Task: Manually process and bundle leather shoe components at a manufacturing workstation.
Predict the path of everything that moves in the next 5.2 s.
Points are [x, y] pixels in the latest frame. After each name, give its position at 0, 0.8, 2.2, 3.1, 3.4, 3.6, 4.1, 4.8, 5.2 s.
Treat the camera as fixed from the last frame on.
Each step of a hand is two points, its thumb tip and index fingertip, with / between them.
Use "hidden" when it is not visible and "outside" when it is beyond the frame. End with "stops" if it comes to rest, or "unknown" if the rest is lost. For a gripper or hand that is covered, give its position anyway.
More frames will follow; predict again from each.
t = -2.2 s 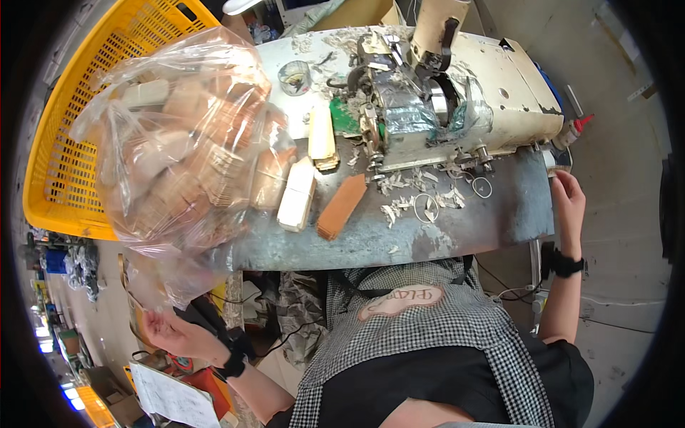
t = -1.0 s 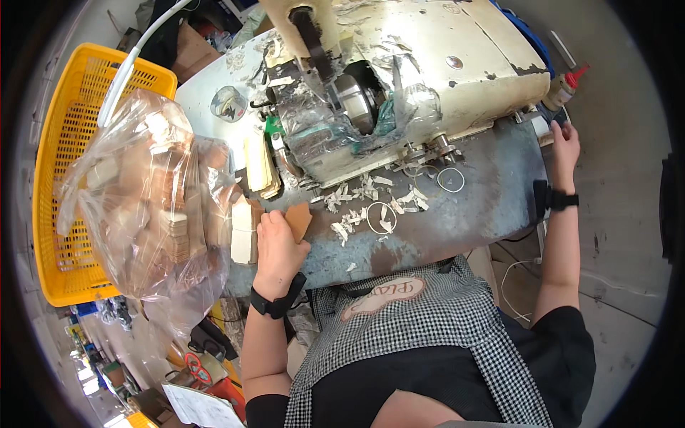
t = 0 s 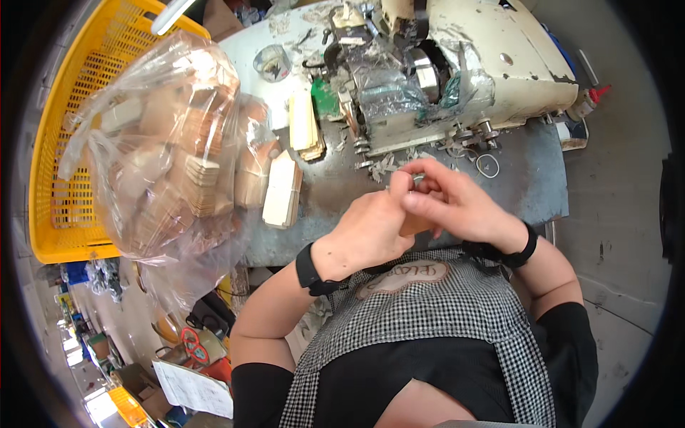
stack of brown leather pieces: [415, 221] [384, 210] [425, 157] [418, 138] [411, 152] [409, 141] [405, 127] [418, 124] [422, 120]
left hand: [408, 230]/[406, 187] [373, 174]/[360, 136] [260, 75]/[269, 59] [374, 144]/[406, 92] [386, 135]/[411, 109] [385, 127]/[405, 105] [377, 117]/[397, 93] [382, 122]/[405, 99] [378, 123]/[404, 98]
right hand: [407, 199]/[402, 180] [395, 238]/[403, 194] [435, 195]/[446, 155] [425, 158]/[430, 136] [415, 151]/[419, 126] [414, 151]/[420, 123] [407, 143]/[417, 118] [414, 146]/[424, 125] [421, 140]/[432, 120]

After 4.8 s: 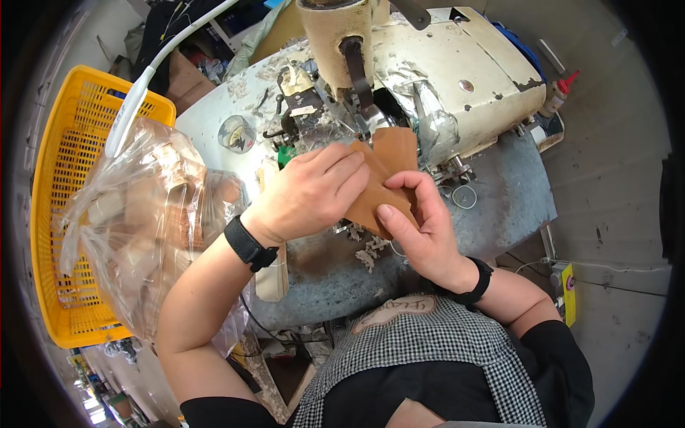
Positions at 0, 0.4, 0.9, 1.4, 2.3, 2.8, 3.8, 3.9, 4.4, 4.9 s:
stack of brown leather pieces: [381, 186] [385, 182] [384, 181] [388, 179] [393, 176] [393, 175] [394, 174] [395, 173] stops
right hand: [379, 214]/[387, 185] [384, 207]/[394, 181] [384, 209]/[393, 182] [386, 207]/[396, 179] [390, 203]/[399, 177] [392, 204]/[402, 176] [392, 199]/[405, 164] [393, 198]/[404, 164] [392, 197]/[403, 161] [393, 194]/[407, 156]

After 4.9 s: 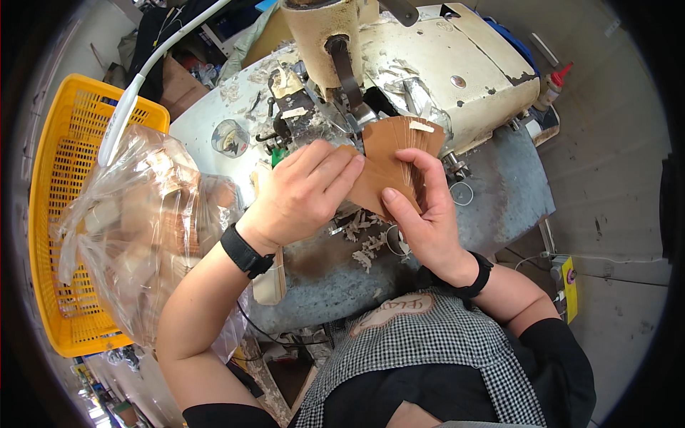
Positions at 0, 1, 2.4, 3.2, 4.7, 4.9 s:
stack of brown leather pieces: [387, 167] [394, 289] [333, 193] stops
small bunch of brown leather pieces: hidden hidden [375, 140] [412, 115] [422, 112] [463, 68]
left hand: [333, 193]/[354, 157] [364, 288]/[393, 250] [329, 162]/[326, 176] [315, 163]/[313, 178] [314, 170]/[308, 180] [308, 164]/[313, 179]
right hand: [386, 193]/[399, 155] [402, 296]/[380, 269] [402, 145]/[390, 94] [400, 136]/[402, 105] [405, 119]/[412, 91] [423, 73]/[427, 65]

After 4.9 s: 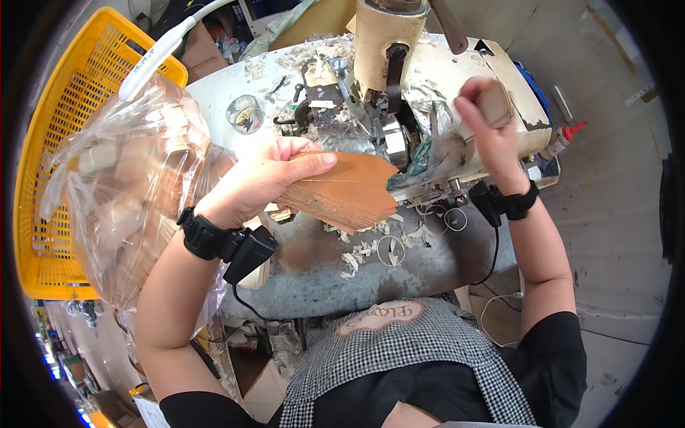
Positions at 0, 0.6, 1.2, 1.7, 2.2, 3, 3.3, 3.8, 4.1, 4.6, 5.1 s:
stack of brown leather pieces: [342, 189] [344, 190] [344, 179] [340, 275] [344, 183] [337, 181] [342, 184] [332, 184] [337, 176] [350, 179] [348, 203]
small bunch of brown leather pieces: [492, 105] [439, 141] [456, 142] [459, 141] [449, 146] [453, 143] [435, 143] [453, 139] [422, 154] [437, 145] [507, 144]
left hand: [329, 155]/[328, 172] [341, 156]/[329, 171] [336, 154]/[325, 164] [359, 255]/[369, 193] [341, 158]/[324, 167] [342, 157]/[323, 163] [344, 160]/[331, 166] [337, 157]/[322, 169] [341, 154]/[323, 165] [353, 167]/[337, 164] [344, 186]/[341, 183]
right hand: [455, 100]/[461, 94] [422, 153]/[435, 127] [429, 154]/[440, 126] [432, 145]/[442, 116] [428, 153]/[436, 131] [423, 156]/[439, 124] [423, 158]/[432, 124] [429, 156]/[442, 119] [415, 162]/[419, 131] [429, 160]/[432, 125] [516, 115]/[470, 91]

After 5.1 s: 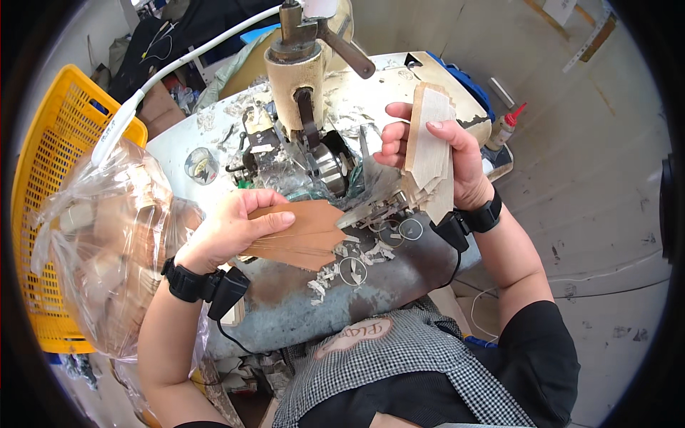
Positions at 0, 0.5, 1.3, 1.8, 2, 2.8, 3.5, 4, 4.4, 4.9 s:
stack of brown leather pieces: [298, 233] [288, 236] [287, 226] [294, 219] [286, 217] [294, 218] [297, 214] [306, 252] [283, 213] [276, 220]
small bunch of brown leather pieces: [430, 148] [427, 108] [410, 14] [356, 168] [374, 162] [355, 182] [356, 178] [409, 138] [385, 163] [384, 160]
left hand: [291, 218]/[289, 217] [287, 212]/[285, 219] [282, 203]/[277, 215] [295, 199]/[285, 206] [281, 202]/[275, 203] [290, 194]/[278, 205] [296, 192]/[282, 201] [305, 230]/[302, 226] [284, 193]/[283, 205] [268, 200]/[265, 209]
right hand: [433, 119]/[387, 109] outside [347, 34]/[357, 13] [364, 181]/[351, 154] [368, 181]/[358, 147] [362, 190]/[346, 162] [363, 187]/[347, 159] [379, 159]/[378, 132] [376, 177]/[366, 148] [379, 179]/[368, 140]

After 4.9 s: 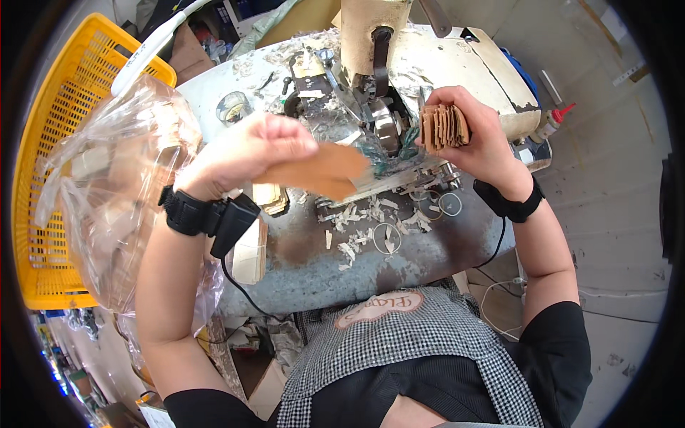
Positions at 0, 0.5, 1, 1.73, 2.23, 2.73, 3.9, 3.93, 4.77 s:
stack of brown leather pieces: [319, 171] [333, 151] [351, 140] [511, 198] [469, 238] [485, 243] [325, 170] [329, 168] [333, 178]
left hand: [314, 148]/[308, 158] [337, 138]/[327, 149] [343, 131]/[334, 134] [477, 241]/[504, 213] [454, 249]/[468, 223] [480, 247]/[489, 224] [315, 132]/[308, 148] [316, 130]/[309, 146] [316, 145]/[315, 152]
right hand: [433, 145]/[431, 102] [429, 148]/[426, 108] [421, 147]/[416, 105] [507, 194]/[488, 196] [498, 228]/[488, 210] [497, 245]/[494, 224] [439, 126]/[441, 121] [437, 125]/[439, 118] [437, 144]/[450, 139]

